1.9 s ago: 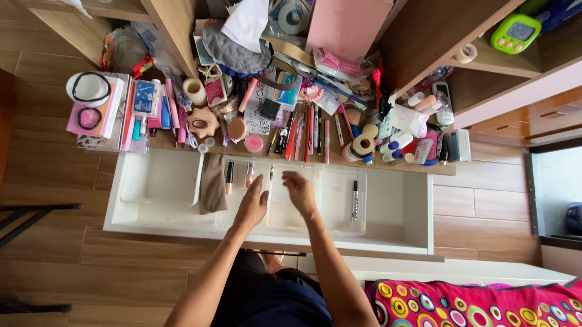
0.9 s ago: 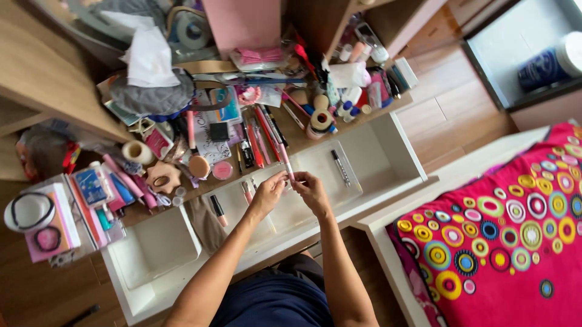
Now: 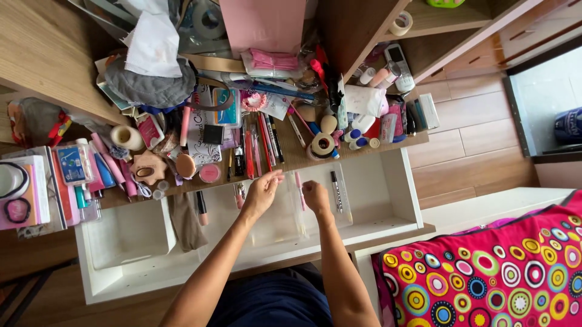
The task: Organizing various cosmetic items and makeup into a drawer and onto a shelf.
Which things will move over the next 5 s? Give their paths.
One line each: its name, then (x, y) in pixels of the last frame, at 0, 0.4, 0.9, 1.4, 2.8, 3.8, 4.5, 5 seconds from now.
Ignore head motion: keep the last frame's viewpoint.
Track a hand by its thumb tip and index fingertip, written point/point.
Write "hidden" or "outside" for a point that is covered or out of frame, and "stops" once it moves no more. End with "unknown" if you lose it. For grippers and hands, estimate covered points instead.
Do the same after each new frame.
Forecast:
pair of white and black makeup pencils: (275, 138) (275, 138) (284, 132) (265, 167) (256, 203) (249, 214) stops
slim pink lip pencil: (266, 141) (266, 141) (266, 141) (266, 141) (266, 141) (266, 141) (301, 178) (306, 186)
left hand: (277, 178)/(281, 171) (265, 169)/(269, 163) (247, 175)/(253, 169) (262, 176)/(268, 171) (237, 202)/(240, 192) (240, 179)/(248, 170) (279, 186)/(284, 181) (291, 186)/(297, 181)
right hand: (302, 188)/(304, 184) (280, 149)/(286, 145) (287, 150)/(291, 147) (268, 188)/(266, 186) (252, 213)/(258, 207) (271, 159)/(276, 157) (304, 201)/(306, 196) (309, 206)/(311, 203)

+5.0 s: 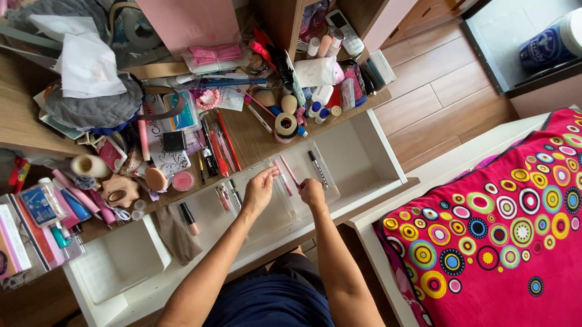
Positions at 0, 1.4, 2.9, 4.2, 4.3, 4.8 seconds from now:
slim pink lip pencil: (290, 172) (289, 189) stops
red lip pencil: (228, 141) (228, 141) (238, 190) (301, 191) (298, 199) (298, 199)
left hand: (271, 174)/(277, 167) (248, 179)/(252, 171) (236, 190)/(243, 182) (267, 174)/(269, 166) (261, 173)/(264, 164) (235, 174)/(237, 165)
right hand: (298, 190)/(299, 187) (256, 225)/(254, 224) (268, 204)/(270, 199) (289, 174)/(289, 172) (277, 165)/(278, 165) (258, 126)/(258, 117)

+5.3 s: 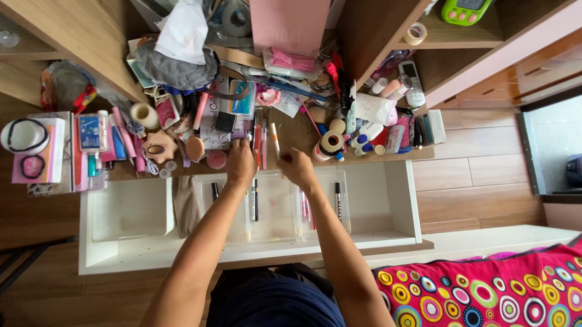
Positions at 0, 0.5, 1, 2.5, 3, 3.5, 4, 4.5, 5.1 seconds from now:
white pen with orange band: (276, 144) (294, 166) (306, 170) hidden hidden hidden hidden hidden hidden
black eyeliner pencil: (252, 134) (257, 125) (271, 125) (294, 199) (282, 201) (269, 208) (257, 204) stops
left hand: (255, 149)/(248, 140) (263, 139)/(255, 135) (268, 137)/(263, 133) (296, 203)/(296, 201) (283, 205)/(285, 204) (258, 211)/(257, 206) (247, 211)/(247, 203) (235, 183)/(236, 176) (226, 161)/(227, 165)
right hand: (280, 161)/(283, 163) (295, 183)/(296, 181) (306, 188)/(306, 186) (317, 201)/(318, 196) (282, 200)/(280, 196) (267, 205)/(269, 204) (258, 202)/(260, 199) (253, 177)/(252, 177) (243, 162)/(244, 160)

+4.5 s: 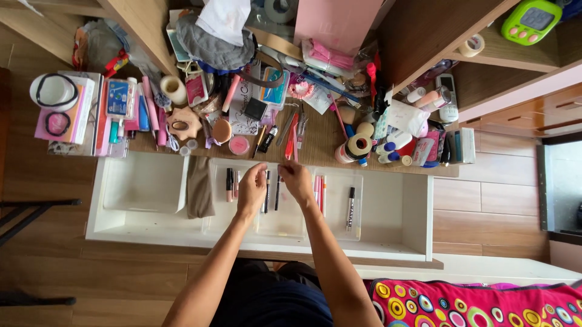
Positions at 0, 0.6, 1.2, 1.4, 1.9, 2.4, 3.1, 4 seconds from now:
thin gold makeup brush: (259, 141) (263, 136) (263, 143) (260, 142) (248, 148) (194, 150) (212, 169) (202, 188)
taupe fabric pouch: (200, 187) (200, 187) (200, 187) (200, 187) (200, 187) (200, 187) (200, 193) (184, 182)
left hand: (264, 171)/(265, 164) (255, 147)/(256, 150) (246, 172)/(245, 180) (244, 177)/(244, 183) (218, 170)/(221, 177) (194, 159)/(199, 170) (203, 169)/(196, 162) (183, 177)/(181, 175)
right hand: (281, 167)/(279, 167) (275, 150)/(276, 148) (265, 147)/(262, 156) (260, 144)/(256, 148) (259, 140)/(274, 117) (197, 160)/(199, 153) (205, 172)/(211, 169) (183, 179)/(187, 181)

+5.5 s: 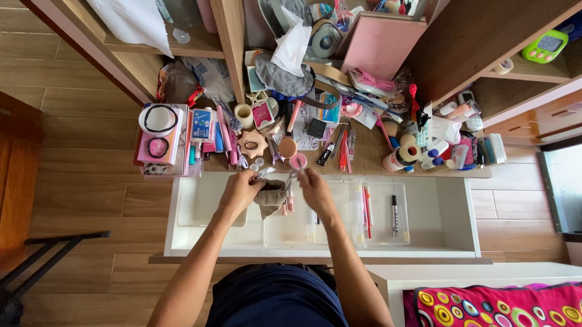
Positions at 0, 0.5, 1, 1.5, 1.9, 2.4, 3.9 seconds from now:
taupe fabric pouch: (270, 196) (266, 192) (266, 188) (262, 187) (262, 184) (255, 191) (252, 201)
left hand: (262, 183)/(259, 178) (261, 179)/(261, 176) (257, 176)/(256, 174) (252, 176)/(252, 166) (252, 173)/(252, 165) (248, 170)/(252, 166) (240, 149)/(241, 149)
right hand: (297, 176)/(294, 175) (273, 177)/(270, 175) (262, 192)/(269, 180) (266, 193)/(262, 174) (258, 189)/(260, 182) (256, 201)/(258, 198) (266, 182)/(266, 182)

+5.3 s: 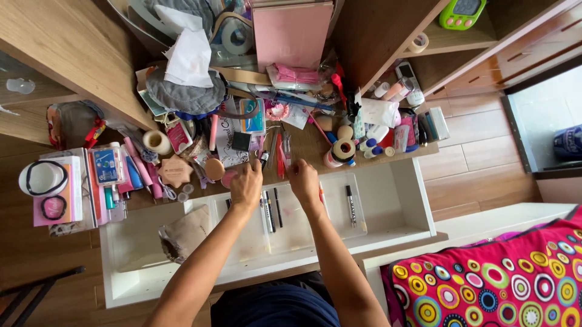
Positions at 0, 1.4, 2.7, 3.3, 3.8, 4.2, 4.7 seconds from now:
pink tweezers: (287, 153) (306, 155) (298, 185) (299, 160) (249, 175) stops
silver metal grooming tools: (273, 145) (280, 133) (273, 176) (261, 178) (239, 192) (240, 208) (255, 208)
red eyebrow razor: (280, 156) (290, 138) (281, 155) stops
left hand: (252, 175)/(253, 162) (290, 144)/(282, 143) (272, 171)/(275, 160) (259, 177)/(268, 169) (240, 200)/(243, 202) (243, 203)/(248, 203) (257, 215)/(257, 219)
right hand: (289, 166)/(293, 167) (311, 169)/(311, 170) (301, 192)/(299, 192) (294, 170)/(295, 169) (287, 142)/(288, 144) (254, 197)/(257, 196) (259, 219)/(261, 219)

